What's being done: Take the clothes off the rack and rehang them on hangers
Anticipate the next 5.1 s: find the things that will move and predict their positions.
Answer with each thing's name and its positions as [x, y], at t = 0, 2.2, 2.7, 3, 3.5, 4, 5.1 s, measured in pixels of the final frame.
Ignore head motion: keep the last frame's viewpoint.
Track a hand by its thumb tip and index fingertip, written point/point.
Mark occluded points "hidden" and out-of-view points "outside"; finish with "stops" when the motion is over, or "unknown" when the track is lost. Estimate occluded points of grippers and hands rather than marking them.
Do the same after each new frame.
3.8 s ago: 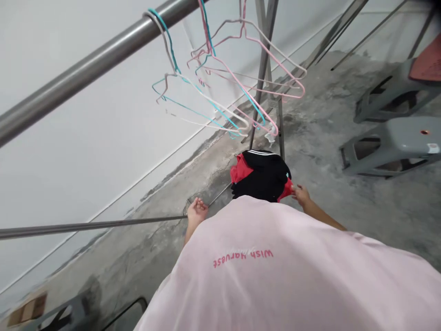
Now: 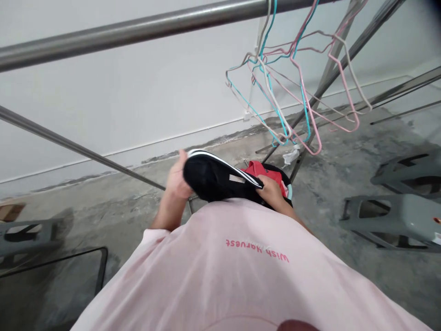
black cardigan with white-striped collar: [219, 179] hidden [131, 207] [135, 209] [142, 212] [144, 210] hidden
white hanger: [258, 92] [258, 92] [248, 96] [262, 94] [259, 102] [268, 93] [230, 165]
right hand: [256, 187]/[256, 186] [255, 134]/[263, 118] [265, 122]/[269, 109] [242, 145]/[242, 140] [264, 136]/[268, 122] [286, 120]/[287, 117] [236, 183]/[236, 172]

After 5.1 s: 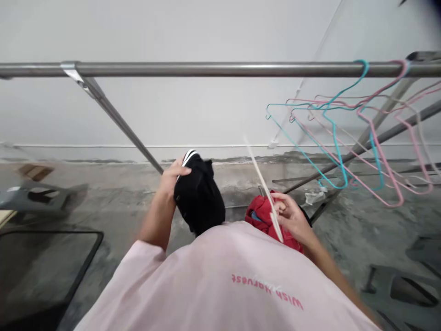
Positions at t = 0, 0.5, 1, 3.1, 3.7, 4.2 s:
black cardigan with white-striped collar: hidden [213, 187] [224, 181] [249, 195] [236, 191] [180, 186]
white hanger: [265, 191] [265, 201] [244, 203] [255, 164] [231, 166] [163, 132]
right hand: [272, 213]/[271, 200] [270, 210]/[266, 207] [246, 211]/[245, 211] [251, 149]/[257, 161] [224, 178]/[230, 171] [257, 215]/[256, 215]

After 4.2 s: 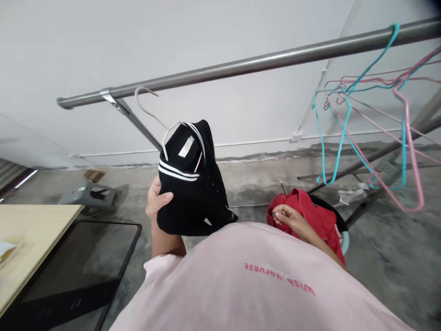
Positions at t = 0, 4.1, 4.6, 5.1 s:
black cardigan with white-striped collar: [193, 184] [166, 161] stops
white hanger: [176, 136] [143, 118] stops
red shirt: [309, 219] hidden [248, 201] [256, 198]
right hand: [274, 213]/[274, 213] [273, 212]/[271, 198] [274, 200]/[269, 196] [286, 196]/[279, 194]

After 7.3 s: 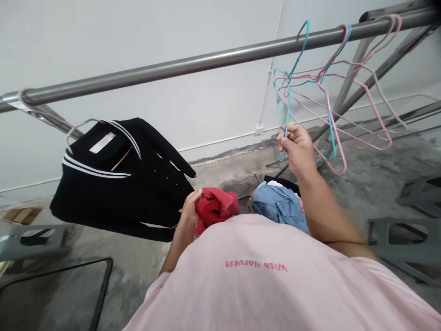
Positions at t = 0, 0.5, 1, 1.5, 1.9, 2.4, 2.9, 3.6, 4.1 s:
turquoise hanger: [286, 110] [262, 153] [250, 191] [251, 193] [255, 172] [264, 169] [267, 156] [254, 155] [243, 162]
red shirt: [216, 207] [213, 200] [216, 194] [228, 192] [229, 187] [241, 153] [267, 144] [246, 180] [245, 181]
left hand: [201, 189]/[201, 194] [191, 176]/[200, 179] [194, 166]/[196, 170] [230, 187]/[224, 177] [232, 193]/[229, 187] [248, 210]/[243, 195] [226, 200]/[224, 202] [244, 218]/[243, 213] [231, 206]/[228, 202]
right hand: [279, 138]/[282, 128] [268, 186]/[271, 174] [261, 197]/[254, 195] [244, 195]/[242, 201] [253, 170]/[253, 180] [255, 152]/[250, 165] [266, 137]/[262, 149] [244, 157]/[251, 157] [233, 167]/[239, 165]

